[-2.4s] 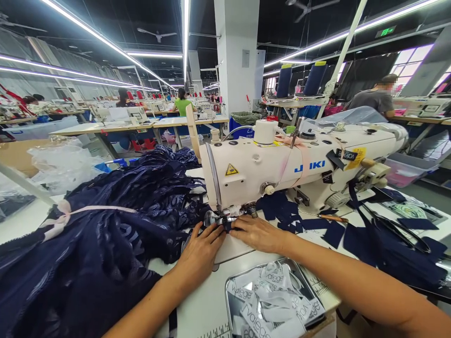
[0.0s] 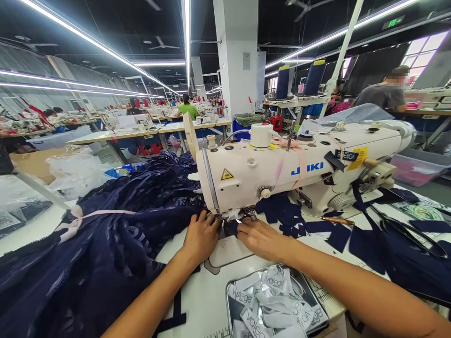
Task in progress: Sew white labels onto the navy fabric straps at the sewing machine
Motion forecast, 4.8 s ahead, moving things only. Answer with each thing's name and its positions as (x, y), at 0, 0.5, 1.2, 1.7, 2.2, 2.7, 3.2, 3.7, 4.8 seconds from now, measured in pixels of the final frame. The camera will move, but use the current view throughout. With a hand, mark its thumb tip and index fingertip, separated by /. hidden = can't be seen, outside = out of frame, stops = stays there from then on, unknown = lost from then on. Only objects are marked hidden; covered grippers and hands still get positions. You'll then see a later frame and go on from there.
navy garment with straps: (208, 218) (201, 214) (173, 221) (160, 232) hidden hidden hidden hidden hidden
navy garment with straps: hidden hidden (179, 281) (166, 295) (214, 237) (224, 253) (214, 247) (207, 258) (205, 266)
white printed label: hidden hidden hidden hidden (276, 238) (271, 234) (243, 271) (212, 259) (213, 265)
left hand: (216, 229)/(220, 224) (217, 224)/(219, 223) (177, 236)/(181, 235) (139, 325)/(154, 323) (216, 243)/(218, 245) (220, 260)/(235, 261) (226, 250)/(220, 254) (223, 261)/(222, 260) (219, 262)/(216, 266)
right hand: (246, 238)/(244, 241) (240, 239)/(239, 242) (246, 227)/(244, 228) (216, 283)/(212, 278) unknown

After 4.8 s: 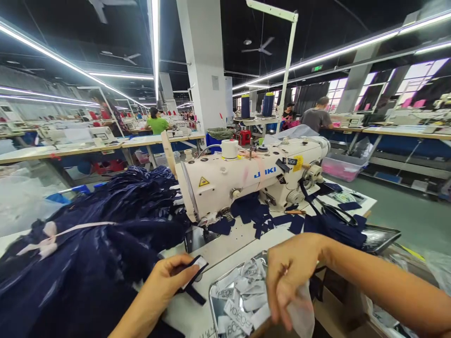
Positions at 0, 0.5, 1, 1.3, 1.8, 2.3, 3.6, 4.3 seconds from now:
navy garment with straps: (189, 273) (206, 238) (206, 245) (205, 249) (205, 251) stops
small navy fabric tab: hidden hidden (227, 230) (226, 234) (211, 235) (210, 237) (213, 244) (214, 246)
left hand: (202, 263)/(199, 270) (209, 246)/(210, 254) (206, 252)/(208, 258) (205, 255)/(206, 261) (205, 257)/(206, 261) (209, 259)/(210, 263) (204, 254)/(206, 256) (207, 255)/(209, 259)
right hand: (262, 284)/(262, 299) (232, 212)/(237, 204) (236, 228)/(234, 226) (232, 252)/(232, 244) (218, 244)/(220, 246) (217, 243)/(218, 247) (219, 246)/(221, 251) (218, 250)/(214, 252)

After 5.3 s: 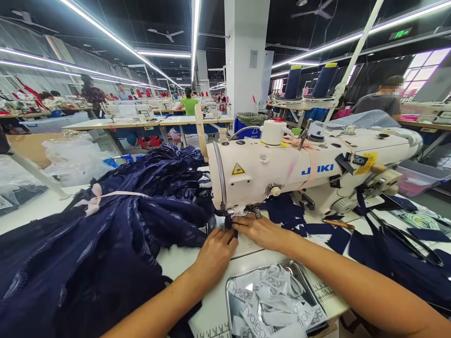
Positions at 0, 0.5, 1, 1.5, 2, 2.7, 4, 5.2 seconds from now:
navy garment bundle tied with pink ribbon: (102, 230) (102, 230) (102, 230) (102, 230) (102, 230) (102, 230) (102, 230) (53, 255)
navy garment with straps: (222, 226) (223, 224) (223, 222) (220, 223) (219, 223) (216, 221) (212, 213) (144, 229)
left hand: (228, 244)/(234, 246) (230, 240)/(235, 241) (230, 235)/(236, 235) (215, 238)/(231, 233) (214, 252)/(229, 233) (218, 233)/(224, 224) (219, 224)/(221, 221) (84, 279)/(133, 254)
right hand: (245, 230)/(233, 226) (242, 227)/(232, 223) (242, 224)/(231, 222) (241, 244)/(232, 232) (235, 244)/(232, 233) (237, 230)/(233, 219) (245, 237)/(243, 241) (245, 234)/(245, 236)

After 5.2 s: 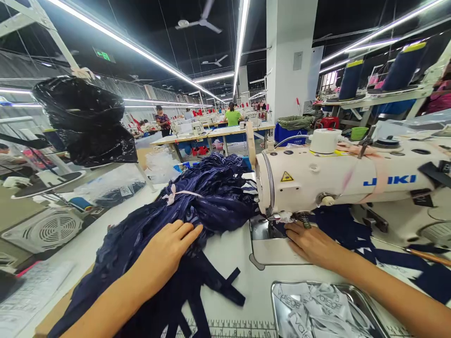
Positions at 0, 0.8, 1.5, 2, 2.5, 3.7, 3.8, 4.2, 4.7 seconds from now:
navy garment bundle tied with pink ribbon: (166, 221) (175, 230) (203, 204) (219, 190) hidden (185, 214) stops
navy garment with straps: (211, 277) hidden hidden (255, 247) hidden (261, 298) (273, 282) (269, 240) (263, 245)
white printed label: hidden hidden hidden hidden hidden (304, 258) (311, 255) (306, 262) (271, 234)
left hand: (177, 240)/(201, 232) (227, 275)/(239, 284) unknown
right hand: (290, 239)/(290, 242) (208, 227)/(216, 225) (358, 242)/(352, 244) (398, 257)/(393, 259) (361, 274)/(360, 279) (300, 257)/(298, 259) (307, 249)/(309, 251) (311, 251)/(312, 253) (275, 232)/(276, 237)

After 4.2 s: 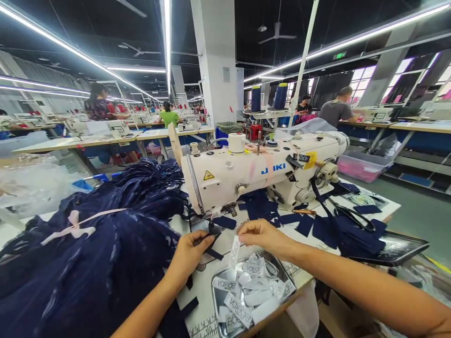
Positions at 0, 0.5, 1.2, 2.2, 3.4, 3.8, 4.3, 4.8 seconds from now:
navy garment with straps: (208, 244) (201, 251) (201, 253) (208, 244) (217, 245) (216, 243) (218, 245) (214, 241)
white printed label: (235, 251) (206, 237) (208, 240) hidden hidden hidden hidden hidden
small navy fabric tab: hidden hidden hidden (226, 231) (214, 229) (214, 229) (215, 232) (217, 235)
left hand: (218, 236)/(214, 243) (212, 240)/(210, 242) (213, 243)/(211, 249) (210, 249)/(209, 255) (214, 252)/(215, 257) (215, 250)/(214, 259) (215, 253)/(219, 260) (210, 245)/(212, 250)
right hand: (238, 240)/(239, 241) (210, 233)/(211, 239) (207, 240)/(212, 242) (236, 218)/(233, 221) (221, 235)/(221, 237) (222, 237)/(221, 240) stops

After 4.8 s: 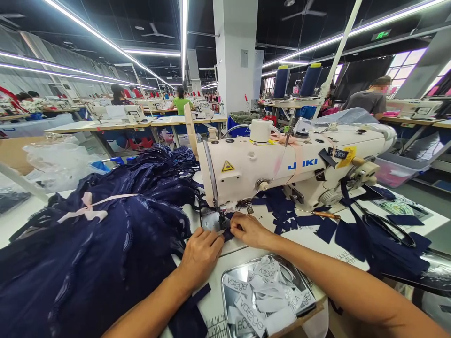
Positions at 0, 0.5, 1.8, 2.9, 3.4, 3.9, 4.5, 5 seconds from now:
navy garment with straps: (224, 235) (225, 236) (218, 224) (216, 223) (213, 222) (213, 222) (214, 219) (212, 217)
small navy fabric tab: (227, 228) (227, 230) (223, 219) stops
left hand: (220, 239)/(222, 244) (222, 241)/(223, 246) (224, 240)/(227, 241) (216, 237)/(230, 231) (210, 241)/(224, 230) (212, 243)/(224, 230) (211, 239)/(223, 227) (212, 229)/(218, 219)
right hand: (233, 230)/(235, 235) (233, 232)/(233, 237) (237, 226)/(227, 225) (236, 224)/(226, 220) (233, 233)/(223, 228) (235, 231)/(226, 230) (232, 231)/(225, 226) (232, 227)/(226, 217)

